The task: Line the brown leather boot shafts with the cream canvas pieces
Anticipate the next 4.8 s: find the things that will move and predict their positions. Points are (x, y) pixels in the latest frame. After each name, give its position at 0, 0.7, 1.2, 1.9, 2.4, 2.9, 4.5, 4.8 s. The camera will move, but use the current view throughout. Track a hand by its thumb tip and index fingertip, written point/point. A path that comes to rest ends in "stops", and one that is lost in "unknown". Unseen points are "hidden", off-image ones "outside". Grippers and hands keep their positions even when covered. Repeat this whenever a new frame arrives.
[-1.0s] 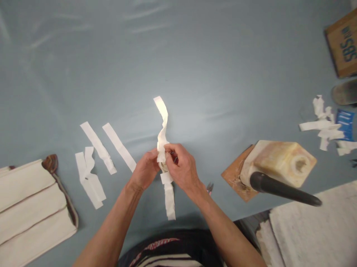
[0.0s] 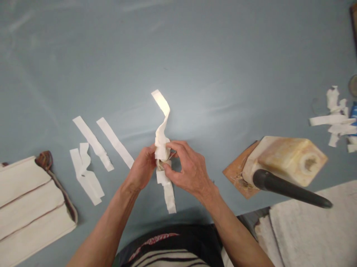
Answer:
tangled bunch of white strips: (163, 152) (163, 152) (164, 151) (164, 150) (160, 151) (163, 150) (175, 173) (172, 165)
left hand: (161, 147)/(170, 147) (162, 149)/(168, 149) (166, 153)/(166, 149) (160, 156)/(162, 142) (153, 161)/(154, 144) (161, 157)/(155, 141) (158, 188)/(162, 195) (168, 156)/(174, 162)
right hand: (168, 163)/(165, 147) (167, 155)/(164, 154) (167, 150)/(164, 154) (166, 146)/(166, 152) (188, 136)/(181, 133) (158, 140)/(157, 146) (188, 85)/(193, 83) (238, 20)/(218, 43)

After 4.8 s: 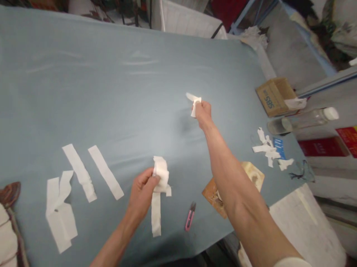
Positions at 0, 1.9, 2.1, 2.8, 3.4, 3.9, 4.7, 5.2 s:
tangled bunch of white strips: (160, 190) (172, 151) (176, 154) (192, 167) (188, 169) (186, 175) stops
small stack of white strips: hidden (159, 199) (174, 209) (195, 247) (196, 245) outside outside hidden
left hand: (159, 178)/(163, 184) (173, 128)/(170, 127) (173, 129)/(170, 128) (196, 151)/(190, 147) (178, 190)/(171, 188) (175, 192)/(168, 185) outside unknown
right hand: (200, 95)/(191, 102) (161, 204)/(155, 209) (180, 221)/(167, 224) outside/(197, 258) outside outside unknown

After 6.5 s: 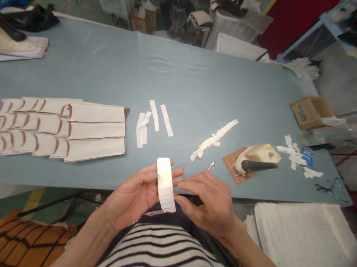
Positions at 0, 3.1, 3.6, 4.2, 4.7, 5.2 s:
small stack of white strips: (165, 185) (143, 180) (156, 172) (148, 174) (155, 179) (146, 183)
white fabric strip: hidden (182, 123) (181, 130) stops
white fabric strip: hidden hidden hidden hidden (166, 157) (180, 132)
left hand: (162, 174)/(173, 165) (143, 182)/(148, 182) (158, 167)/(164, 165) (154, 180)/(162, 171) (151, 188)/(161, 192) (132, 201)/(140, 215)
right hand: (177, 194)/(177, 196) (178, 135)/(178, 132) (184, 139)/(180, 135) (153, 178)/(148, 179) (173, 150)/(173, 157) (199, 104)/(199, 112)

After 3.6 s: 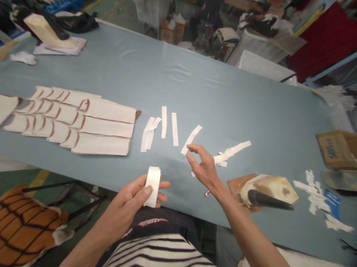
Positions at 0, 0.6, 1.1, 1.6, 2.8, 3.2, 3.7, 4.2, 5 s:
small stack of white strips: (152, 186) (142, 188) (150, 192) (140, 192) hidden (90, 199) (61, 220) (70, 212) (102, 197)
white fabric strip: hidden hidden (165, 173) (186, 146) (171, 175) (159, 183) (128, 190) stops
left hand: (155, 183)/(162, 179) (147, 197)/(159, 187) (143, 202)/(153, 208) (123, 209)/(127, 227) unknown
right hand: (189, 154)/(186, 148) (147, 194)/(141, 194) (175, 166)/(173, 173) (211, 122)/(210, 129) (159, 188)/(159, 188) (162, 184)/(165, 181) (67, 234)/(54, 234) (67, 222)/(69, 221) (182, 125)/(186, 132)

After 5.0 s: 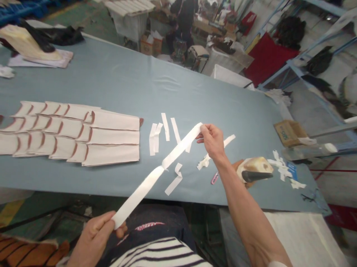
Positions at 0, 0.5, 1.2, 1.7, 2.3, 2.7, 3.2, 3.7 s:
small stack of white strips: (138, 197) (134, 199) (108, 215) (123, 201) (118, 201) (120, 200) (126, 190) (146, 199)
white fabric strip: (182, 145) (178, 144) (190, 130) (166, 164) (161, 168) stops
left hand: (119, 217)/(118, 237) (116, 220)/(119, 234) (112, 221)/(114, 216) (126, 206)/(130, 200) (122, 199)/(133, 188) (123, 207)/(138, 192) (133, 199)/(146, 188) (129, 213)/(132, 225)
right hand: (199, 124)/(200, 130) (198, 117)/(199, 124) (196, 120)/(195, 126) (156, 174)/(158, 172) (150, 187)/(146, 180) (125, 203)/(121, 202) (132, 195)/(126, 200) (202, 137)/(198, 146)

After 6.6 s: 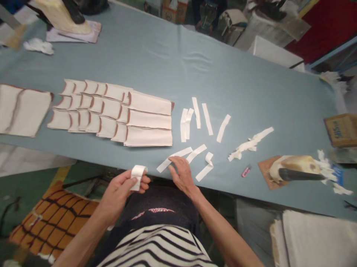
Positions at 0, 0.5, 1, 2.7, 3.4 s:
small stack of white strips: (137, 177) (149, 172) (150, 169) (144, 160) (129, 90)
white fabric strip: hidden hidden hidden (198, 93) (160, 82)
left hand: (142, 178)/(144, 176) (152, 177)/(161, 168) (156, 176)/(165, 170) (146, 143)/(149, 148) (131, 93)/(137, 95)
right hand: (170, 166)/(167, 160) (152, 181)/(147, 178) (154, 173)/(148, 178) (202, 85)/(200, 93) (157, 90)/(156, 95)

